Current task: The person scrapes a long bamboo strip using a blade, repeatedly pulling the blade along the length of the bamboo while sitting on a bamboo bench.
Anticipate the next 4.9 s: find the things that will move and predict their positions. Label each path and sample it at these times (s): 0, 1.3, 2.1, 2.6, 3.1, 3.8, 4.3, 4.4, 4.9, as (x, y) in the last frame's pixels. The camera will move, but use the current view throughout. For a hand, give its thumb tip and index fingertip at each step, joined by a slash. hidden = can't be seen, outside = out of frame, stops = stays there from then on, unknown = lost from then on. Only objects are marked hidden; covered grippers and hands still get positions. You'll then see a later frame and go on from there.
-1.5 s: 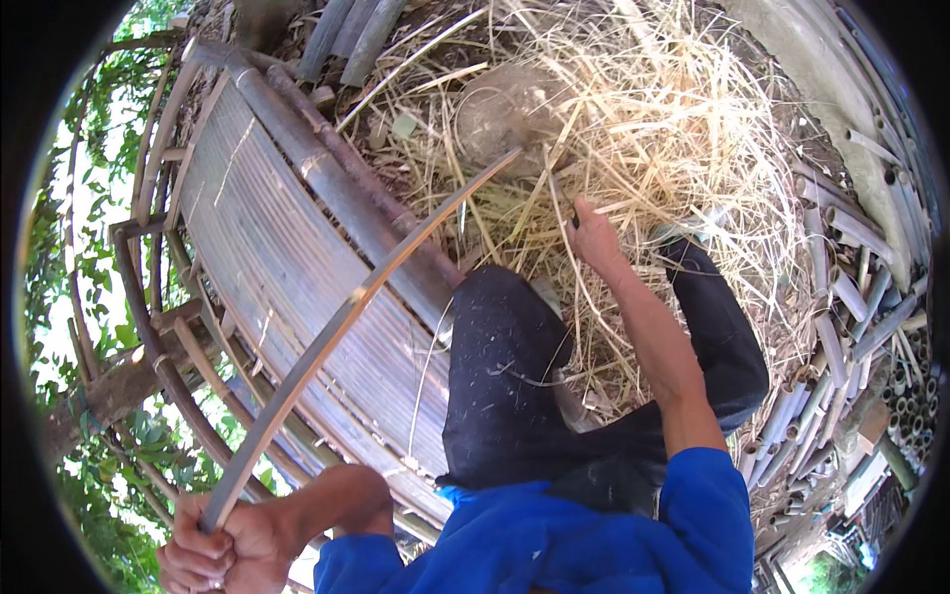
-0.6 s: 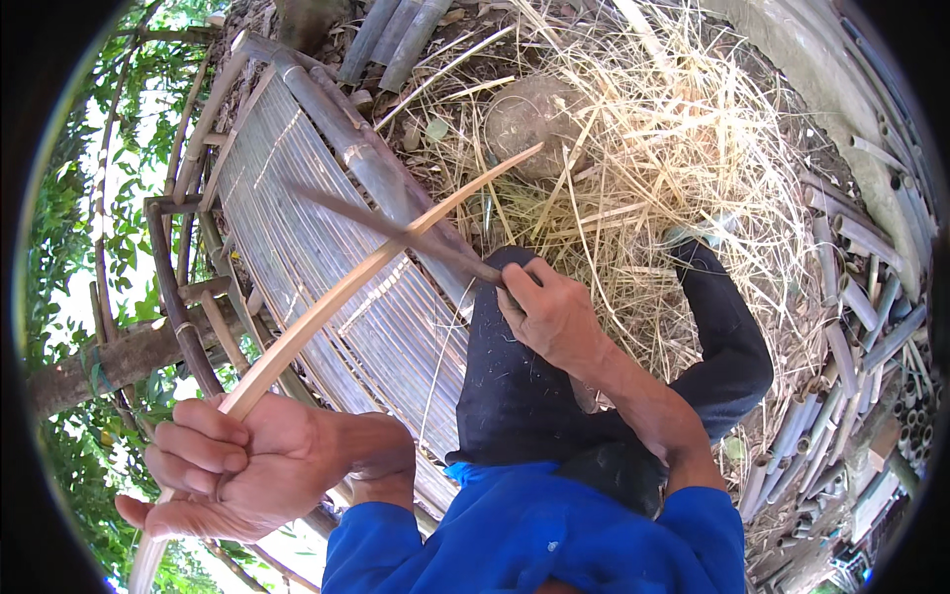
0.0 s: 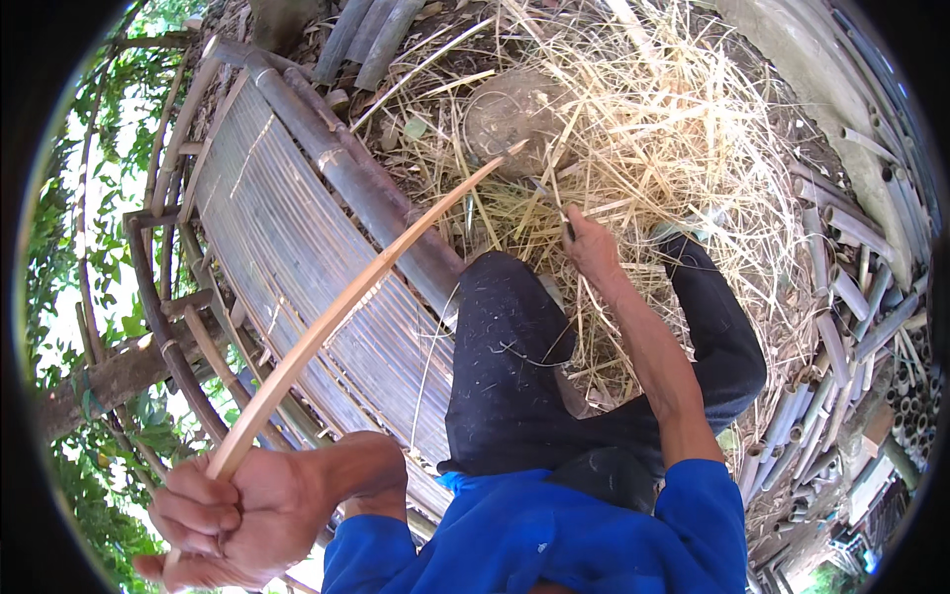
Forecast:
long bamboo strip: (330, 321) (328, 319) hidden (629, 176) (608, 286) (618, 253) (630, 259) (644, 236) (626, 236)
machete with black handle: (555, 199) (556, 192) (748, 166) (531, 273) (589, 289) (773, 134) (774, 154) (608, 264) (680, 193)
left hand: (179, 586)/(149, 558) outside/(175, 564) (276, 114)/(313, 66) (516, 334)/(537, 330) (537, 393)/(557, 377) (473, 464)/(476, 444) (465, 457)/(474, 438) (495, 433)/(507, 409) (476, 449)/(482, 426)
right hand: (561, 230)/(567, 221) (558, 222)/(565, 215) (724, 228)/(726, 251) (600, 341)/(653, 302) (638, 362)/(670, 323) (787, 207)/(795, 229) (783, 229)/(771, 236) (650, 328)/(686, 307) (715, 255)/(735, 248)

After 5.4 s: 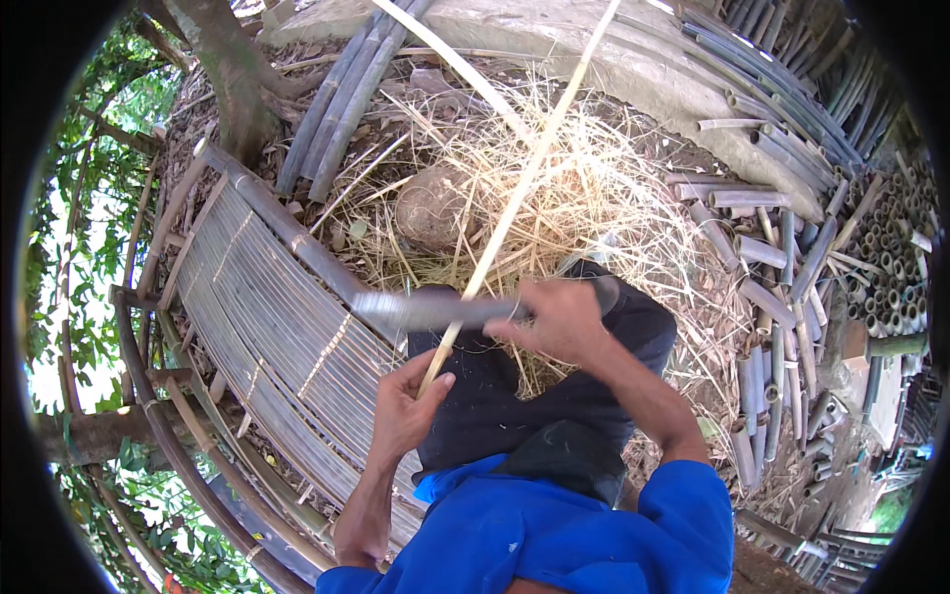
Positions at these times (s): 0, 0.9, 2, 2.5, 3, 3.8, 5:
long bamboo strip: (505, 223) (456, 253) (500, 303) (446, 265) (457, 253) (501, 236) (474, 277)
machete with black handle: (460, 310) (484, 230) (574, 145) (474, 201) (459, 266) (559, 149) (466, 313)
left hand: (447, 377)/(447, 362) (445, 347)/(447, 326) (417, 460)/(422, 441) (453, 299)/(455, 283) (450, 324)/(454, 318) (437, 387)/(439, 389) (456, 372)/(459, 354)
right hand: (496, 320)/(530, 295) (513, 261)/(542, 254) (554, 181)/(553, 196) (500, 247)/(510, 255) (509, 251)/(533, 264) (584, 173)/(596, 201) (510, 297)/(535, 300)

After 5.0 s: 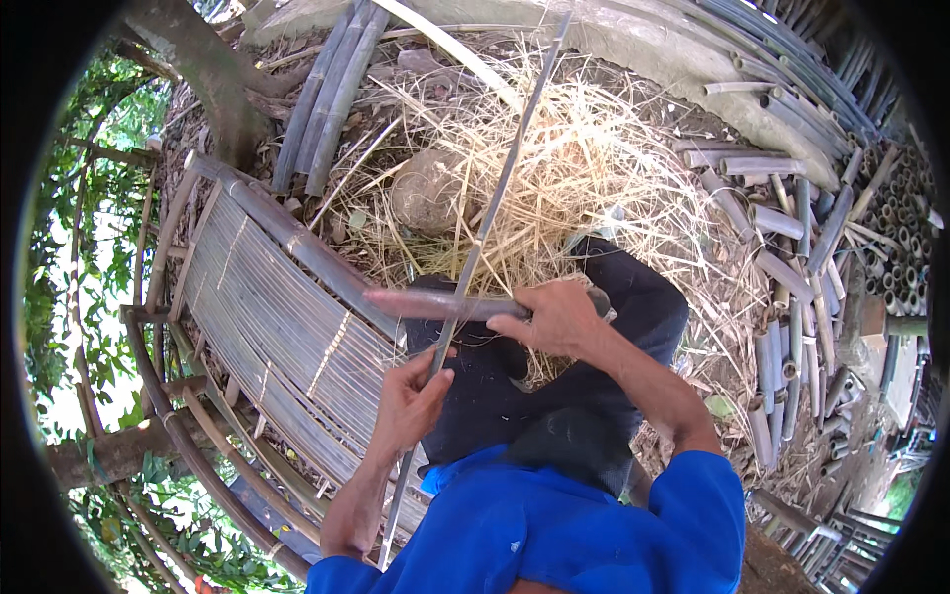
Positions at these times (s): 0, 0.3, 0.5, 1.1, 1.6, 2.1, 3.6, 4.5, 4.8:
long bamboo strip: (468, 270) (477, 284) (486, 285) (469, 259) (449, 259) (480, 286) (491, 291) (414, 327) (338, 368)
machete with black handle: (463, 307) (488, 261) (569, 151) (460, 283) (474, 276) (545, 159) (603, 143) (581, 132) (556, 151)
left hand: (452, 372)/(456, 352) (441, 413)/(442, 393) (427, 454)/(426, 437) (459, 342)/(465, 322) (443, 352)/(452, 331) (431, 439)/(436, 418) (428, 439)/(434, 427) (406, 428)/(422, 406) (302, 391)/(316, 357)
right hand: (507, 290)/(536, 289) (527, 270)/(552, 272) (594, 174)/(612, 209) (497, 305)/(522, 296) (503, 312)/(538, 299) (576, 187)/(596, 206) (615, 166)/(628, 189) (546, 162)/(557, 177) (518, 184)/(527, 201)

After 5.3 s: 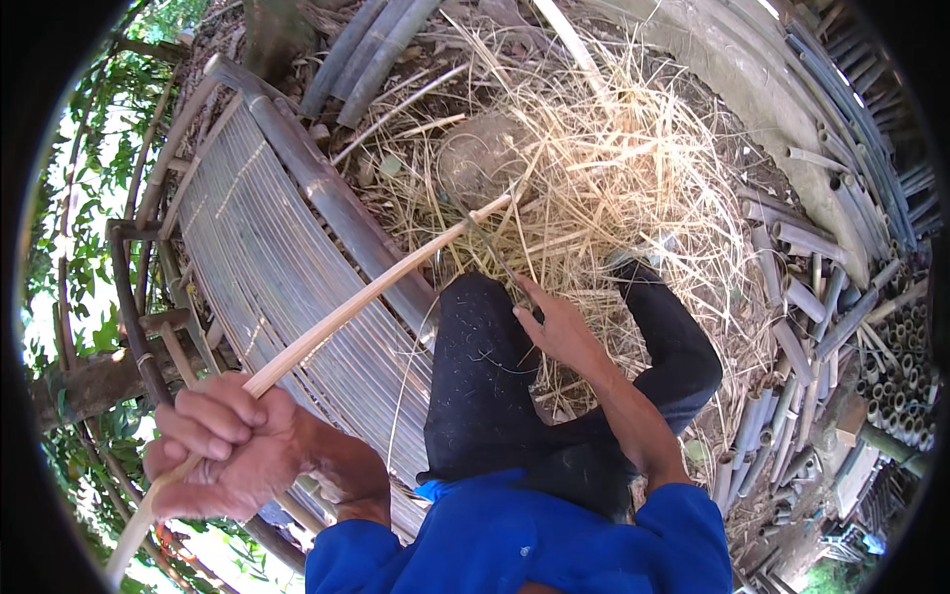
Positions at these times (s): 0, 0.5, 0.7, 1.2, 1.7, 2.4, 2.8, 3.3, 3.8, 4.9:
long bamboo strip: (304, 345) (347, 278) (368, 277) (387, 268) (369, 267) (374, 260) (382, 279) (403, 274) (374, 281) (382, 267)
machete with black handle: (496, 252) (498, 226) (482, 209) (475, 204) (460, 243) (508, 204) (485, 223) (513, 205) (443, 247) (488, 215)
left hand: (168, 517)/(169, 440) (200, 471)/(242, 382) (215, 479)/(258, 413) (215, 483)/(268, 406) (222, 474)/(258, 413) (209, 468)/(246, 412) (217, 479)/(258, 422) (232, 492)/(283, 426) (197, 467)/(236, 418) (218, 476)/(245, 419)
right hand: (521, 315)/(524, 276) (529, 279)/(529, 244) (507, 253)/(516, 220) (491, 237)/(507, 233) (489, 245)/(499, 237) (521, 236)/(530, 228) (494, 253)/(510, 247) (517, 228)/(528, 225) (470, 264)/(485, 252) (497, 237)/(511, 238)

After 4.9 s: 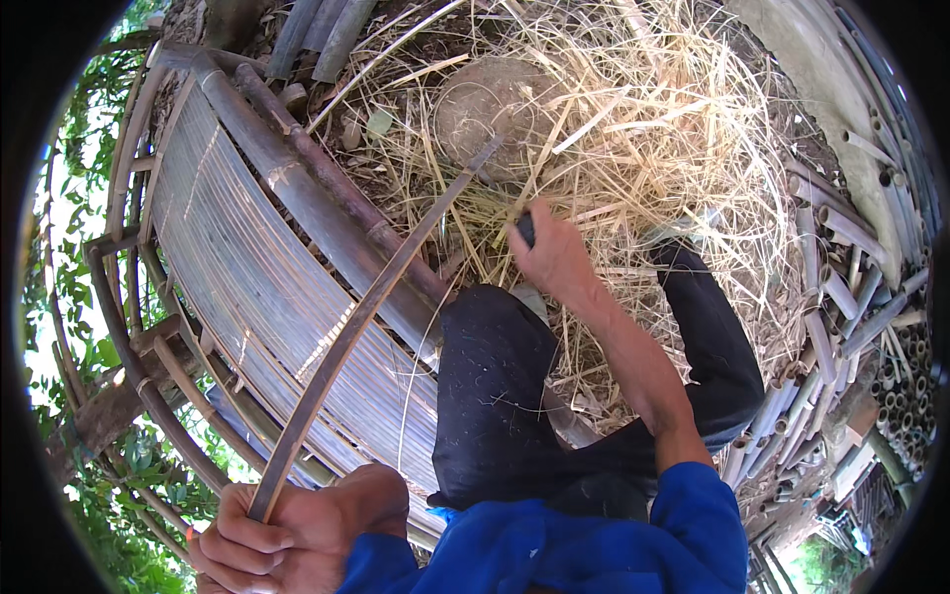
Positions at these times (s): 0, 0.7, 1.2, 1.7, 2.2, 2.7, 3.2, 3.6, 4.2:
long bamboo strip: (350, 336) (358, 326) (345, 326) (352, 341) (301, 411) (299, 411) (337, 342) stops
machete with black handle: (500, 198) (498, 192) (530, 154) (484, 212) (530, 189) (450, 184) (544, 184) (476, 202) (558, 183)
left hand: outside outside/(233, 582) outside/(229, 575) outside outside outside/(262, 592) outside outside/(243, 581) outside
right hand: (513, 228)/(531, 226) (502, 213)/(524, 211) (541, 196)/(559, 187) (492, 249)/(516, 232) (534, 220)/(551, 210) (497, 233)/(511, 218) (550, 209)/(565, 199) (506, 234)/(522, 222) (566, 214)/(578, 205)

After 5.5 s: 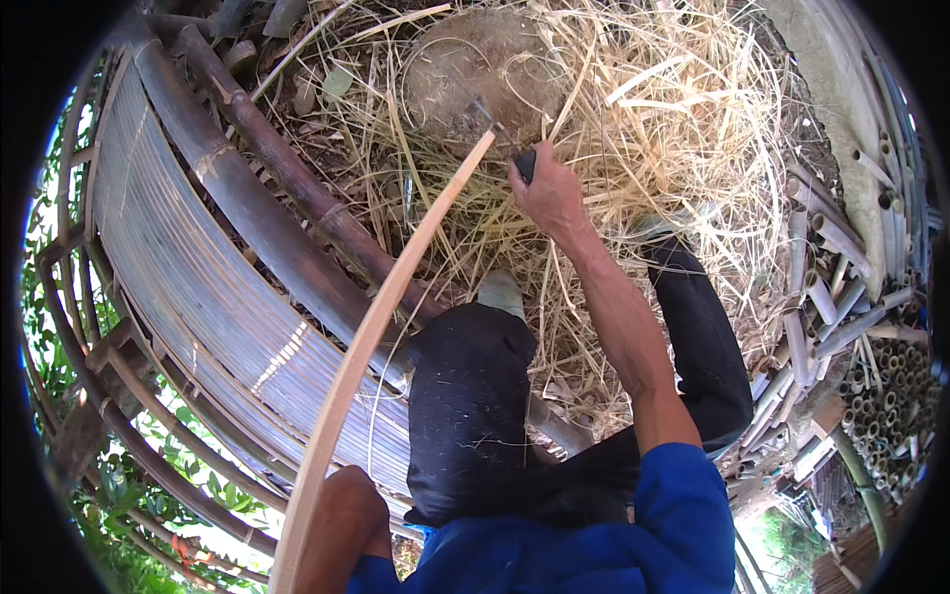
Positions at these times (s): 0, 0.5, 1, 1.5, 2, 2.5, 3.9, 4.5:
long bamboo strip: hidden (346, 395) (144, 549) (188, 399) (257, 383) (281, 401) (327, 488) (293, 496)
machete with black handle: (502, 134) (504, 116) (642, 176) (659, 216) (580, 180) (560, 233) (562, 205) (549, 205)
right hand: (507, 171)/(528, 162) (524, 186)/(545, 181) (620, 263)/(636, 265) (621, 299)/(634, 296) (582, 276)/(602, 270) (580, 307)/(601, 299) (590, 282)/(611, 284) (577, 288)/(602, 285)

